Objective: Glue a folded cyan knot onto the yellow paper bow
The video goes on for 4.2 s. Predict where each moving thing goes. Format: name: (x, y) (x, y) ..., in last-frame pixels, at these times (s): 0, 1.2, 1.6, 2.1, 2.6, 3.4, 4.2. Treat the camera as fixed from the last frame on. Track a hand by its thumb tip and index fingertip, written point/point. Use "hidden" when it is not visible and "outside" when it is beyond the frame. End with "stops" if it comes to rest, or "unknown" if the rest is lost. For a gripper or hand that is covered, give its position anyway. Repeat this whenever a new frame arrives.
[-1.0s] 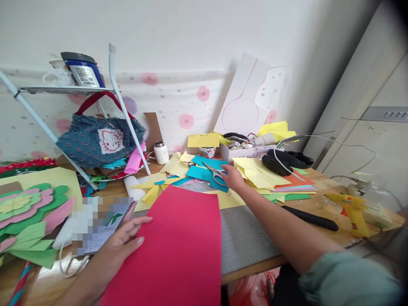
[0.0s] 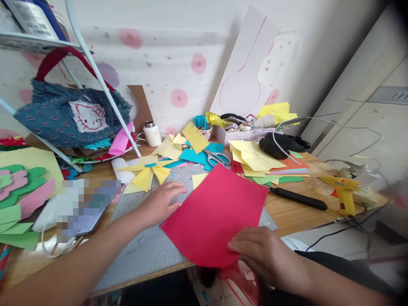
red paper sheet: (215, 214) (215, 199) (213, 200) (210, 201) (209, 201) (217, 190) hidden
left hand: (181, 202)/(190, 195) (209, 260)/(207, 215) (198, 235)/(206, 215) (198, 235)/(206, 216) (195, 230)/(204, 214) (212, 278)/(206, 220) (187, 296)/(176, 235)
right hand: (239, 256)/(228, 251) (223, 187)/(209, 185) (223, 188)/(211, 185) (220, 187)/(209, 186) (221, 186)/(209, 185) (207, 208)/(199, 196) unknown

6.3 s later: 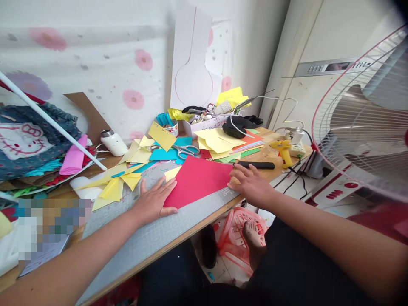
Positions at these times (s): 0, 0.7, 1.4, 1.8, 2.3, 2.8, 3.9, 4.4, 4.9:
red paper sheet: (196, 180) (192, 184) (180, 198) (178, 202) (182, 197) (188, 201) stops
black utility knife: (256, 165) (246, 163) (257, 169) (257, 169) (247, 162) (247, 210) (235, 219) (223, 227) (215, 232)
left hand: (178, 210)/(178, 182) (169, 214)/(176, 195) (148, 225)/(155, 213) (170, 223)/(178, 202) (188, 219)/(194, 192) (195, 222)/(196, 201) (197, 212)/(208, 201) (197, 214)/(208, 202) (196, 213)/(204, 199)
right hand: (240, 187)/(230, 188) (246, 168)/(246, 162) (208, 197)/(206, 198) (206, 205)/(201, 197) (254, 170)/(249, 161) (256, 208)/(242, 206) (251, 224)/(235, 212) (239, 234)/(223, 219) (230, 236)/(216, 222)

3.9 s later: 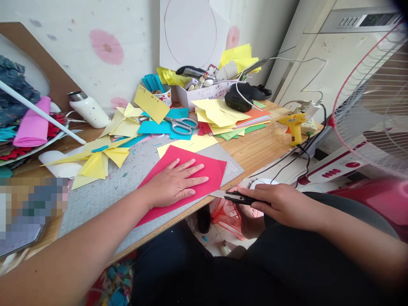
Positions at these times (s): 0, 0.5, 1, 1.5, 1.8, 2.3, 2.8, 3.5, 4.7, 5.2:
black utility knife: (239, 198) (226, 207) (217, 211) (215, 215) (205, 221) (199, 228) (174, 285) (237, 212) (147, 256) (124, 270)
left hand: (195, 191)/(207, 179) (196, 193)/(208, 180) (194, 191)/(202, 177) (166, 205)/(180, 189) (167, 205)/(181, 189) (170, 207)/(184, 191) (171, 209)/(184, 191) (170, 203)/(178, 181) (170, 204)/(180, 183) unknown
right hand: (255, 202)/(237, 190) (242, 212)/(225, 197) (233, 215)/(217, 200) (231, 216)/(215, 202) (223, 223)/(208, 208) (217, 232)/(203, 214) (202, 285)/(183, 267) (251, 219)/(237, 199) (171, 263)/(161, 237) (150, 278)/(143, 248)

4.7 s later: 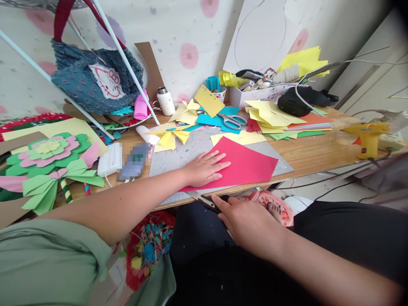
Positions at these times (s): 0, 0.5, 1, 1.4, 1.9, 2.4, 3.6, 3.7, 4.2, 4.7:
red paper sheet: (235, 165) (235, 165) (235, 165) (233, 168) (219, 161) hidden (211, 152) (213, 155) (214, 151) (211, 163)
red paper offcut: hidden hidden hidden hidden (230, 148) (256, 113) (255, 110) stops
black utility knife: (208, 202) (193, 204) (229, 219) (271, 145) (265, 125) (291, 99) (290, 124) stops
right hand: (223, 214)/(214, 196) (209, 217)/(202, 198) (249, 228)/(227, 209) (277, 153)/(276, 150) (261, 131)/(261, 130) (286, 112)/(291, 110) (237, 154)/(234, 157) (237, 160)/(238, 165) (248, 139)/(240, 140) (249, 152)/(239, 144)

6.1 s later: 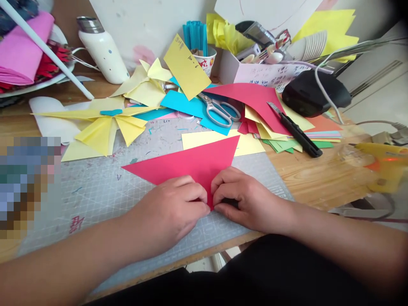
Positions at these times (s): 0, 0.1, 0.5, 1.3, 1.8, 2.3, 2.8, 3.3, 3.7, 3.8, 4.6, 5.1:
red paper sheet: (191, 167) (191, 166) (193, 168) (194, 167) (195, 167) (196, 169) (192, 167) hidden hidden hidden (203, 173) (195, 174)
left hand: (199, 209)/(207, 218) (198, 210)/(210, 219) (199, 214)/(217, 217) (200, 213)/(216, 218) (205, 214)/(214, 218) (200, 211)/(204, 218) (195, 212)/(200, 220) (188, 181)/(184, 186) unknown
right hand: (217, 205)/(217, 211) (217, 204)/(218, 211) (219, 205)/(218, 210) (229, 209)/(217, 213) (226, 218)/(219, 216) (228, 215)/(230, 220) (213, 207)/(218, 212) unknown

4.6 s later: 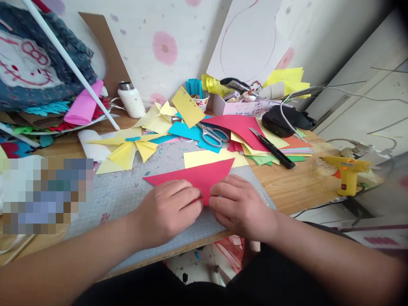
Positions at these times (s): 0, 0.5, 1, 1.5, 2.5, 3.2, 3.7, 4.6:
left hand: (197, 206)/(199, 209) (191, 216)/(207, 217) (191, 219)/(206, 216) (190, 220)/(206, 216) (186, 220)/(204, 219) (188, 219)/(203, 219) (187, 220)/(203, 219) (183, 204)/(195, 213)
right hand: (214, 204)/(213, 210) (210, 210)/(208, 219) (213, 211)/(209, 217) (218, 210)/(211, 219) (218, 218)/(211, 220) (221, 219)/(211, 219) (218, 223)/(215, 222) (207, 216)/(210, 218)

